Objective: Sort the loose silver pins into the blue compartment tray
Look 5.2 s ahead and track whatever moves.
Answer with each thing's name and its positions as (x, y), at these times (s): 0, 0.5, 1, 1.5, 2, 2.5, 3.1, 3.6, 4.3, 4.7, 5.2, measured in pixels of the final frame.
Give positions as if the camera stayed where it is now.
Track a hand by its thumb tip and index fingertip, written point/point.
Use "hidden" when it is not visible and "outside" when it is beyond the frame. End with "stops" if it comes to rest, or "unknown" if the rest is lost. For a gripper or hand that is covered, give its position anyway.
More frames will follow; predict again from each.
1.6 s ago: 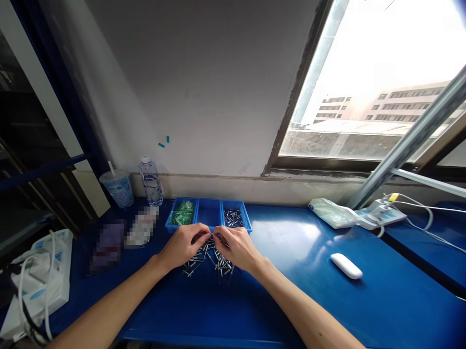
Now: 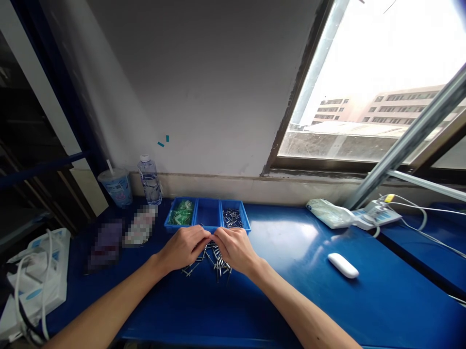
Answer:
silver pin: (212, 231) (213, 232) (238, 209) hidden hidden hidden hidden hidden hidden hidden hidden
silver pin: hidden hidden hidden hidden hidden (211, 228) (212, 232) (211, 233) (211, 234) (213, 235) (230, 208)
left hand: (209, 239)/(211, 243) (208, 233)/(208, 237) (205, 230)/(204, 234) (208, 244)/(209, 246) (207, 241)/(206, 244) (207, 229)/(205, 233) (210, 233)/(211, 235) (211, 234)/(212, 238) (211, 234)/(211, 239) (211, 234)/(212, 238) (212, 252)/(214, 252)
right hand: (212, 234)/(218, 245) (231, 229)/(219, 235) (247, 213)/(241, 212) (239, 215)/(234, 209) (223, 226)/(219, 230) (217, 229)/(216, 233) (214, 233)/(215, 237) (214, 233)/(213, 237) (213, 234)/(212, 237) (217, 230)/(216, 239) (238, 210)/(234, 207)

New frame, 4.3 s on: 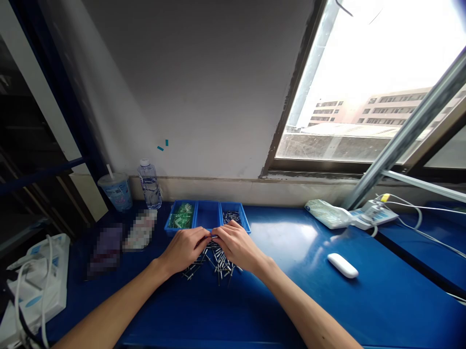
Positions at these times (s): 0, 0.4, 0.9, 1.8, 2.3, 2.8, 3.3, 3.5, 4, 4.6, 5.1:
silver pin: (211, 237) (213, 237) (230, 210) hidden hidden hidden hidden hidden hidden hidden hidden
left hand: (211, 237)/(211, 242) (211, 237)/(212, 241) (213, 255)/(214, 255) (208, 242)/(208, 244) (206, 239)/(207, 242) (209, 236)/(211, 239) stops
right hand: (213, 237)/(213, 240) (218, 233)/(217, 241) (238, 212)/(234, 209) (215, 236)/(212, 234) (212, 239)/(211, 243) (212, 237)/(211, 238) (214, 235)/(212, 239) (216, 233)/(214, 239) (221, 230)/(215, 234) (221, 229)/(220, 238) (218, 232)/(213, 239)

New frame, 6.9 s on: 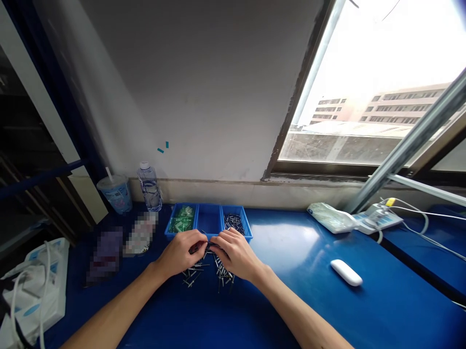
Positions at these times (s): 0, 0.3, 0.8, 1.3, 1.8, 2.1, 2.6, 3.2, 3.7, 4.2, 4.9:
left hand: (206, 241)/(208, 245) (206, 240)/(208, 242) (208, 238)/(210, 240) (208, 239)/(210, 241) (208, 242)/(208, 245) (207, 244)/(206, 248) (206, 242)/(204, 249) (208, 244)/(210, 249) (208, 241)/(206, 247) (207, 265)/(204, 265) (209, 254)/(205, 257)
right hand: (211, 244)/(210, 244) (211, 241)/(207, 239) (212, 239)/(208, 240) (214, 239)/(209, 242) (213, 241)/(208, 244) (212, 241)/(208, 246) (219, 235)/(215, 244) (215, 240)/(214, 248) (227, 233)/(221, 239) (232, 222)/(227, 219) (212, 249)/(212, 253)

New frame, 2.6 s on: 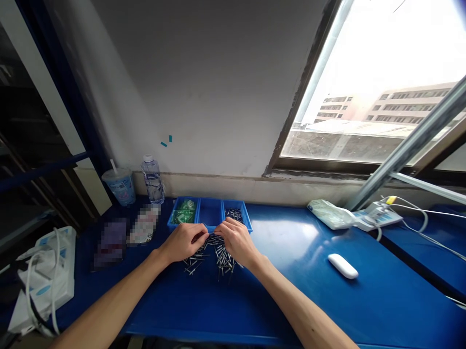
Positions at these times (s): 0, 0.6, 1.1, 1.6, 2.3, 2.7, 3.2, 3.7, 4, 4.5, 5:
left hand: (207, 235)/(205, 241) (209, 237)/(211, 242) (209, 234)/(207, 240) (208, 257)/(205, 257) (210, 246)/(206, 250) (210, 244)/(206, 247) (208, 243)/(208, 246) (204, 250)/(208, 253) (203, 249)/(205, 254) (208, 236)/(207, 239) (209, 238)/(211, 242)
right hand: (220, 229)/(216, 237) (216, 233)/(215, 241) (228, 226)/(221, 233) (232, 216)/(228, 214) (212, 241)/(213, 246) (213, 240)/(213, 249) (212, 240)/(211, 244) (207, 259)/(214, 255) (210, 255)/(215, 257) (214, 236)/(213, 240) (216, 235)/(214, 240)

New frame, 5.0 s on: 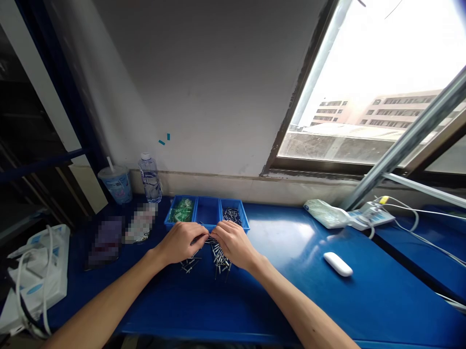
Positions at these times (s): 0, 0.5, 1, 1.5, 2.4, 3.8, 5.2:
left hand: (207, 236)/(208, 240) (205, 232)/(205, 238) (204, 233)/(205, 238) (207, 234)/(207, 238) (203, 253)/(199, 256) (212, 282)/(210, 241) (210, 241)/(211, 241)
right hand: (213, 233)/(212, 239) (219, 227)/(216, 235) (216, 231)/(215, 238) (213, 231)/(213, 238) (218, 228)/(217, 235) (207, 265)/(212, 240) (220, 238)/(214, 244)

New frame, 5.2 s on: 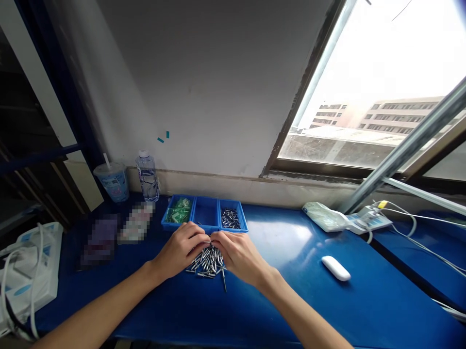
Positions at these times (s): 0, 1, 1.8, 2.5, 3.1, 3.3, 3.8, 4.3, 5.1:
silver pin: (211, 241) hidden (203, 234) (205, 233) (203, 235) (203, 236) (203, 234) hidden hidden
left hand: (208, 243)/(209, 242) (207, 244)/(202, 248) (202, 236)/(204, 236) (200, 232)/(200, 236) (199, 233)/(200, 238) (202, 236)/(203, 242) (201, 233)/(201, 238) (200, 235)/(199, 240) (204, 243)/(207, 245)
right hand: (218, 239)/(212, 245) (203, 244)/(199, 242) (208, 234)/(203, 236) (217, 230)/(209, 236) (212, 233)/(207, 240) (207, 234)/(206, 242) (210, 231)/(207, 239) (236, 210)/(234, 210) (220, 241)/(215, 245)

